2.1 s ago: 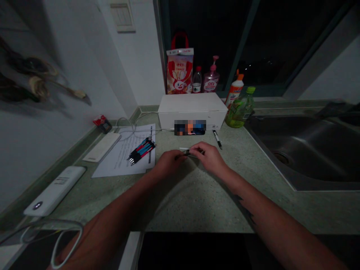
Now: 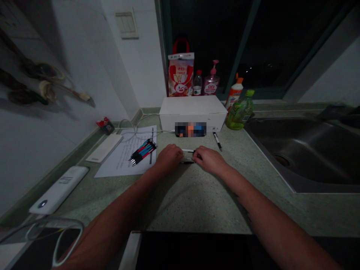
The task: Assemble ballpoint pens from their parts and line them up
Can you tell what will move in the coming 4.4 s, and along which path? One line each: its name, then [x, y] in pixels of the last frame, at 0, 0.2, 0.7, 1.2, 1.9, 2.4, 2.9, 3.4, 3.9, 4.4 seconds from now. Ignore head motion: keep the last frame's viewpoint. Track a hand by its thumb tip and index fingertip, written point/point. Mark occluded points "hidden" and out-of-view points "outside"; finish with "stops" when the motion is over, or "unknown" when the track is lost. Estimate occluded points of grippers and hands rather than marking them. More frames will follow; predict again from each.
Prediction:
white ballpoint pen barrel: [190, 151] [191, 151] [191, 151] [189, 153] [190, 153] [196, 145] [207, 141] [201, 143] [191, 151] [201, 144]
thin pen refill: [187, 157] hidden hidden hidden hidden [191, 157] [192, 150] [188, 145] [185, 151] [195, 139]
left hand: [181, 155]/[183, 157] [184, 154]/[185, 155] [177, 149]/[178, 149] [179, 151]/[180, 151] [181, 151]/[179, 152] [181, 158]/[182, 156] [177, 151]/[178, 152] [173, 147]/[174, 148] [179, 150]/[180, 152] [184, 160]/[186, 160]
right hand: [194, 157]/[194, 158] [193, 152]/[191, 150] [196, 153]/[194, 152] [193, 155]/[190, 154] [193, 156]/[190, 154] [194, 148]/[195, 148] [206, 143]/[202, 140] [204, 145]/[198, 144] [196, 152]/[188, 150] [202, 146]/[196, 141]

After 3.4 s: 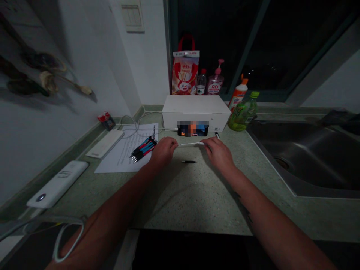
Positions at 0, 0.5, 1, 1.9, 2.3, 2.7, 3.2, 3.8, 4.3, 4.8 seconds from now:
white ballpoint pen barrel: [203, 143] [192, 150] [203, 143] [195, 148] [194, 154] [193, 152] [194, 151] [194, 152] [194, 146] [199, 149]
black pen grip section: [190, 162] [190, 162] [189, 160] [183, 148] [186, 154] [185, 151] [186, 150] [186, 151] [185, 146] [195, 159]
thin pen refill: [189, 145] [186, 150] [196, 139] [190, 148] hidden hidden hidden hidden hidden hidden
left hand: [174, 145]/[176, 147] [180, 149]/[181, 151] [185, 159]/[187, 159] [181, 149]/[184, 149] [185, 154]/[185, 155] [185, 150]/[182, 150] [184, 148]/[180, 148] [184, 148]/[181, 149] [182, 147]/[180, 148] [195, 165]/[191, 165]
right hand: [206, 145]/[200, 143] [197, 152]/[190, 149] [204, 146]/[198, 140] [200, 151]/[191, 148] [193, 156]/[189, 155] [193, 153]/[189, 152] [194, 152]/[190, 151] [194, 153]/[189, 152] [196, 145]/[198, 145] [197, 143]/[198, 134]

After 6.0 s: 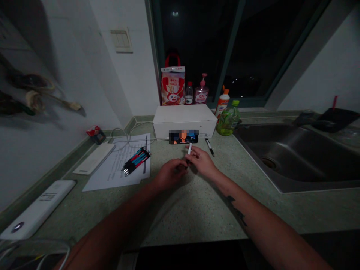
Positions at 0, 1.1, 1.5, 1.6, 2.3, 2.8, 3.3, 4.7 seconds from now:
white ballpoint pen barrel: [190, 151] [209, 147] stops
red ballpoint pen barrel: hidden hidden [166, 156] [175, 161] [184, 160] stops
black pen grip section: hidden hidden [171, 153] [180, 159] [178, 160] stops
left hand: [185, 171]/[186, 168] [142, 162]/[141, 161] [162, 160]/[164, 160] [172, 162]/[175, 161] [176, 160]/[177, 161] [177, 159]/[175, 164] [180, 163]/[180, 162] [176, 163]/[180, 162]
right hand: [186, 153]/[185, 147] [215, 147]/[215, 144] [190, 154]/[187, 147] [182, 159]/[178, 154] [186, 161]/[182, 161] stops

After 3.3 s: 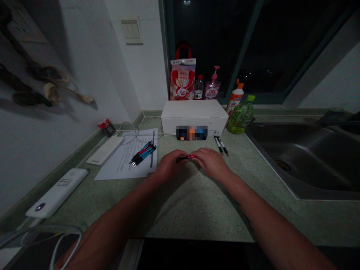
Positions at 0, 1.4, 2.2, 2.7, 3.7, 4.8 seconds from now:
red ballpoint pen barrel: [191, 157] [193, 158] [204, 146] [189, 154] [190, 155] [185, 155]
black pen grip section: [182, 158] [183, 158] [184, 166] [184, 173] [184, 173] [176, 157]
thin pen refill: hidden hidden [193, 166] [194, 171] [194, 171] [192, 155]
left hand: [186, 160]/[187, 159] [183, 159]/[187, 158] [184, 167]/[186, 168] [185, 159]/[188, 159] [184, 161]/[186, 162] [179, 158]/[181, 156]
right hand: [192, 158]/[189, 158] [191, 158]/[188, 159] [203, 147]/[197, 145] [191, 156]/[184, 156] [195, 155]/[192, 155] [199, 155]/[196, 156]

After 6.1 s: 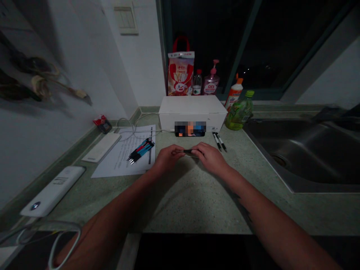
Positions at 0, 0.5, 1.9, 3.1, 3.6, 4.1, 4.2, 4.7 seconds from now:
black pen grip section: [187, 151] [187, 152] [189, 164] [189, 155] [192, 151] [190, 152] [188, 155] [190, 164]
left hand: [183, 155]/[184, 152] [182, 152]/[185, 153] [172, 158]/[175, 157] [185, 155]/[182, 154] [184, 154]/[182, 154] [183, 153]/[182, 154] stops
right hand: [192, 151]/[190, 154] [190, 152]/[190, 154] [188, 167]/[187, 163] [190, 153]/[187, 154] [189, 153]/[189, 152] [188, 155]/[188, 155] [189, 153]/[190, 158] [193, 156]/[193, 157]

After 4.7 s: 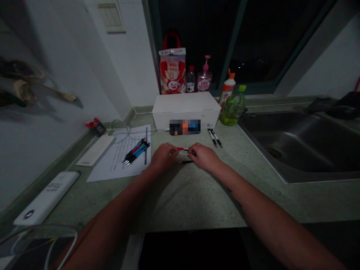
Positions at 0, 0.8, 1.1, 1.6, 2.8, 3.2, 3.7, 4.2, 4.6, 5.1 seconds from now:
red ballpoint pen barrel: [182, 149] [182, 149] [182, 149] [182, 150] [185, 150] [194, 141] [193, 142] [194, 140] [193, 142] [190, 146]
black pen grip section: [187, 161] [187, 161] [187, 161] [187, 161] [187, 161] [187, 161] [187, 161] [187, 161] [177, 144] [176, 145]
thin pen refill: [183, 154] [180, 154] [182, 155] hidden hidden [189, 155] [182, 143] [188, 135] [187, 139] [183, 147]
left hand: [177, 154]/[178, 155] [170, 152]/[171, 157] [175, 153]/[174, 157] [177, 154]/[177, 159] [178, 150]/[179, 149] [177, 153]/[178, 156] [169, 144]/[174, 144] [179, 152]/[181, 144] [173, 148]/[176, 146] [172, 147]/[175, 146]
right hand: [189, 155]/[189, 155] [191, 153]/[191, 156] [190, 153]/[190, 156] [188, 155]/[188, 158] [187, 151]/[185, 151] [193, 143]/[192, 141] [194, 144]/[190, 143] [194, 144]/[188, 137] [194, 144]/[188, 141] [193, 148]/[185, 146]

